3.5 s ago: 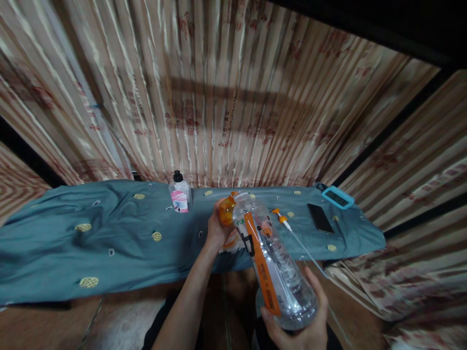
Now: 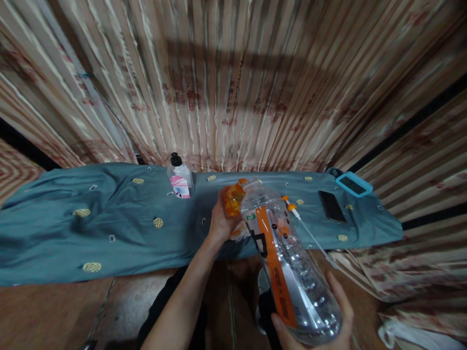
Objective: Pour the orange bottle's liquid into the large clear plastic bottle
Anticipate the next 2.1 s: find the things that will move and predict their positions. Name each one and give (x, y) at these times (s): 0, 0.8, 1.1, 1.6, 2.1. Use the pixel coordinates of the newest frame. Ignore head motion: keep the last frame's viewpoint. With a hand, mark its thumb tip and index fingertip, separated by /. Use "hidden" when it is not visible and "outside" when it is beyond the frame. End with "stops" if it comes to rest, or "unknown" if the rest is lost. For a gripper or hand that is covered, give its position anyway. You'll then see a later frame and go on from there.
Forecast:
right hand: (277, 304)/(332, 273) (276, 304)/(332, 275) (275, 307)/(330, 274) (279, 300)/(329, 267) (277, 301)/(324, 268)

